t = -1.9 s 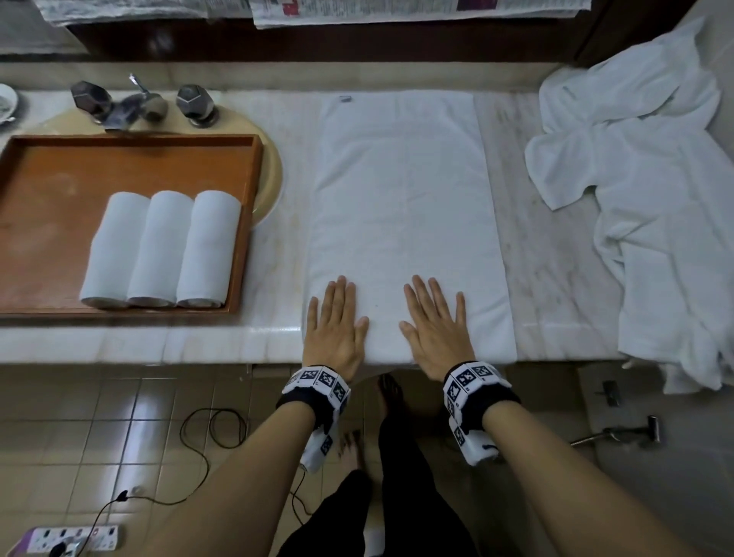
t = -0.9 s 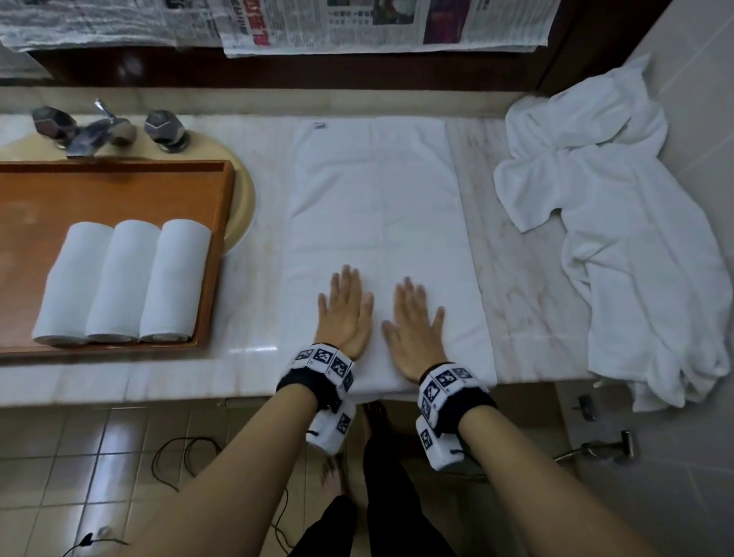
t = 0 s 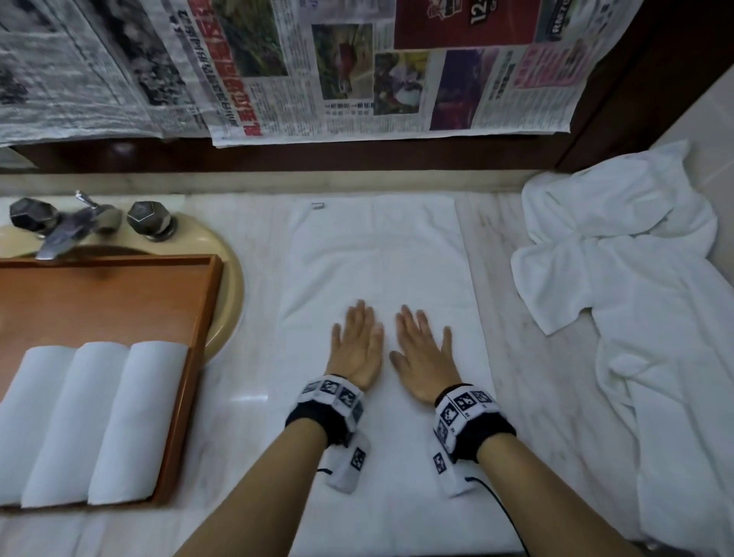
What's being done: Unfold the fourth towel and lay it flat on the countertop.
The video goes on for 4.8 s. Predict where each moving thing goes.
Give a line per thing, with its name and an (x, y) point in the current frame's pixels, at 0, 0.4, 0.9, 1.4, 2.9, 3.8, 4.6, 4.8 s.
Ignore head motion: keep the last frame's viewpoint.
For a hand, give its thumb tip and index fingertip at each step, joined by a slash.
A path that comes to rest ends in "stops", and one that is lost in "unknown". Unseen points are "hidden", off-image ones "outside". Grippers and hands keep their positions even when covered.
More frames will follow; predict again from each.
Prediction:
left hand: (377, 327)/(366, 304) (380, 281)/(372, 262) (337, 237)/(320, 227) (346, 216)/(341, 205) (372, 362)/(364, 333) (372, 458)/(362, 414) (364, 364)/(357, 337) (362, 323)/(355, 301)
right hand: (392, 348)/(404, 313) (394, 296)/(403, 268) (422, 256)/(439, 234) (399, 231)/(399, 210) (383, 393)/(381, 351) (375, 488)/(379, 435) (370, 379)/(371, 343) (367, 336)/(367, 304)

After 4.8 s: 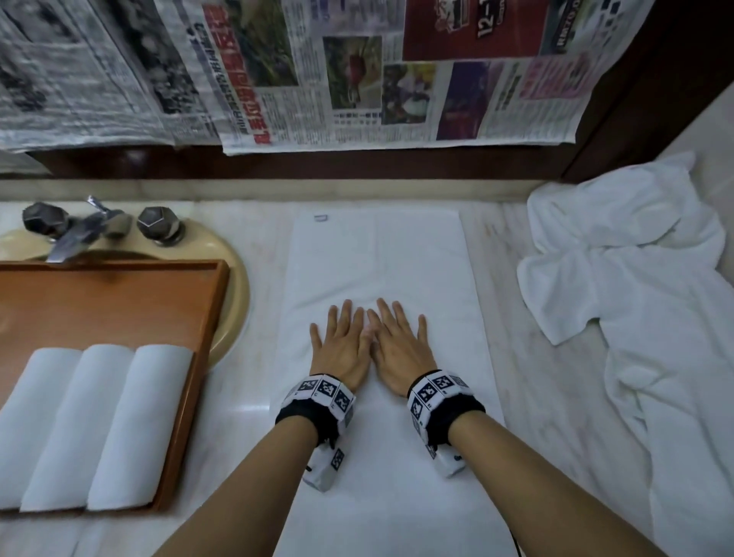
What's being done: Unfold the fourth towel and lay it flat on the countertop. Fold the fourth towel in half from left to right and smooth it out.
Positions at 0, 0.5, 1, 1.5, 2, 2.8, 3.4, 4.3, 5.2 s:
white hand towel: (382, 362) (382, 362) (382, 362) (388, 360) (365, 368) (355, 358) (356, 360) (352, 364) (350, 362)
left hand: (367, 330)/(360, 307) (335, 282)/(327, 256) (335, 283)/(326, 256) (407, 253)/(392, 269) (393, 260)/(375, 274) (297, 270)/(295, 287) (289, 265)/(290, 280) (294, 271)/(289, 283) (353, 417)/(368, 413)
right hand: (372, 343)/(372, 311) (425, 245)/(426, 225) (458, 216)/(454, 212) (398, 198)/(393, 189) (385, 179)/(376, 182) (334, 211)/(325, 213) (325, 209)/(328, 209) (345, 274)/(339, 241) (372, 382)/(368, 344)

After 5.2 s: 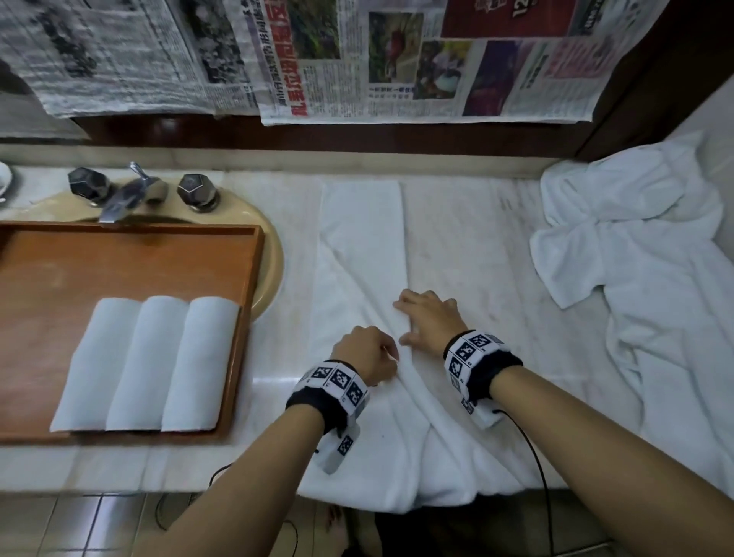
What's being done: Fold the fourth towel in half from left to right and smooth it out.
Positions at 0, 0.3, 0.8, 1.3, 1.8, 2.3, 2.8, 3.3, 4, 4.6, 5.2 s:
left hand: (386, 365)/(399, 362) (358, 396)/(371, 389) (358, 448)/(377, 440) (375, 482)/(360, 485) (332, 492)/(326, 473) (330, 506)/(303, 470) (322, 472)/(298, 468) (312, 467)/(298, 492) (304, 471)/(296, 483) (300, 467)/(298, 481) (302, 477)/(294, 486)
right hand: (399, 337)/(394, 305) (397, 362)/(397, 306) (399, 361)/(396, 339) (402, 417)/(399, 347) (399, 422)/(399, 348) (405, 412)/(411, 364) (402, 447)/(416, 463) (424, 442)/(425, 462) (385, 458)/(386, 444) (306, 419)/(302, 423) (308, 402)/(303, 412)

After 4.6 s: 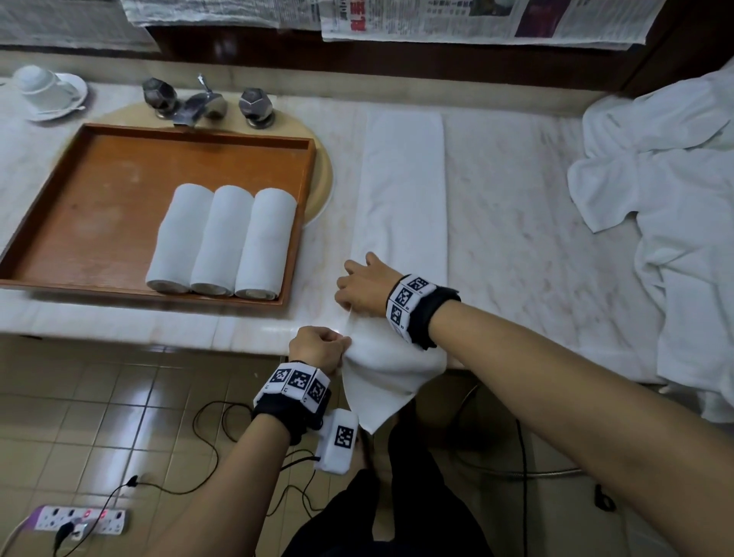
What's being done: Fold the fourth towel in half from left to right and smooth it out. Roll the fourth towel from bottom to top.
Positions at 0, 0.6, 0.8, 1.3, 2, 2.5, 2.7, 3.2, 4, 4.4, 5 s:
white hand towel: (400, 253) (401, 251) (403, 250) (402, 251) (398, 263) (398, 263) (398, 263) (398, 263) (400, 228) (401, 235) (401, 235)
left hand: (348, 338)/(347, 347) (349, 348)/(343, 353) (348, 340)/(345, 350) (351, 315)/(348, 325) (410, 255)/(393, 231) (380, 198)/(352, 195) (404, 182)/(385, 170) (375, 151)/(352, 144) (395, 139)/(392, 116) (384, 207)/(381, 182) (392, 261)/(386, 233)
right hand: (356, 298)/(351, 304) (358, 284)/(352, 296) (354, 285)/(351, 297) (358, 277)/(349, 288) (423, 253)/(430, 224) (429, 214)/(425, 194) (430, 204)/(426, 187) (424, 211)/(427, 174) (421, 148)/(430, 126) (435, 207)/(446, 182) (418, 280)/(426, 249)

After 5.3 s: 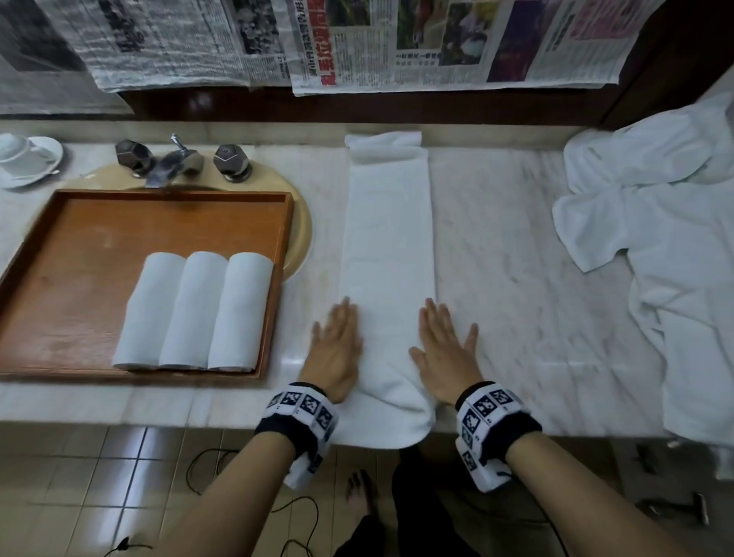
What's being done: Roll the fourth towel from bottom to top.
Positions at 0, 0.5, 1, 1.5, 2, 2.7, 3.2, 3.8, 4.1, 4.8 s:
white hand towel: (388, 285) (389, 258) (388, 251) (387, 256) (387, 261) (386, 278) (386, 278) (386, 278) (389, 275) (386, 259)
left hand: (357, 339)/(351, 307) (378, 305)/(373, 276) (379, 289)/(374, 263) (326, 344)/(326, 337) (319, 362)/(328, 358) (373, 338)/(376, 314) (349, 289)/(322, 280) (363, 258)/(343, 242) (378, 270)/(372, 242) (384, 313)/(377, 283)
right hand: (413, 347)/(425, 311) (417, 310)/(416, 283) (414, 362)/(427, 360) (396, 352)/(412, 346) (390, 386)/(377, 380) (417, 351)/(408, 322) (416, 308)/(411, 283) (409, 303)/(411, 262) (406, 290)/(412, 257) (402, 331)/(407, 296)

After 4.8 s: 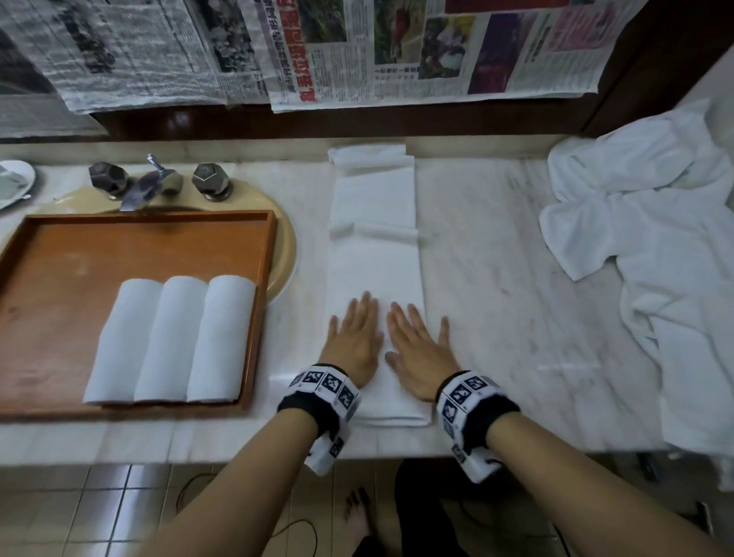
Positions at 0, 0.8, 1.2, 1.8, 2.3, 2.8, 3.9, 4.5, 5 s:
left hand: (372, 333)/(364, 301) (340, 381)/(330, 344) (375, 352)/(369, 316) (357, 407)/(347, 406) (341, 427)/(341, 417) (340, 409)/(338, 412) (351, 408)/(351, 392) (346, 400)/(343, 399) (359, 407)/(355, 389)
right hand: (392, 351)/(396, 313) (384, 390)/(398, 348) (388, 369)/(400, 329) (380, 412)/(383, 398) (413, 426)/(404, 413) (425, 409)/(426, 409) (421, 407)/(417, 398) (427, 390)/(426, 388) (409, 407)/(415, 396)

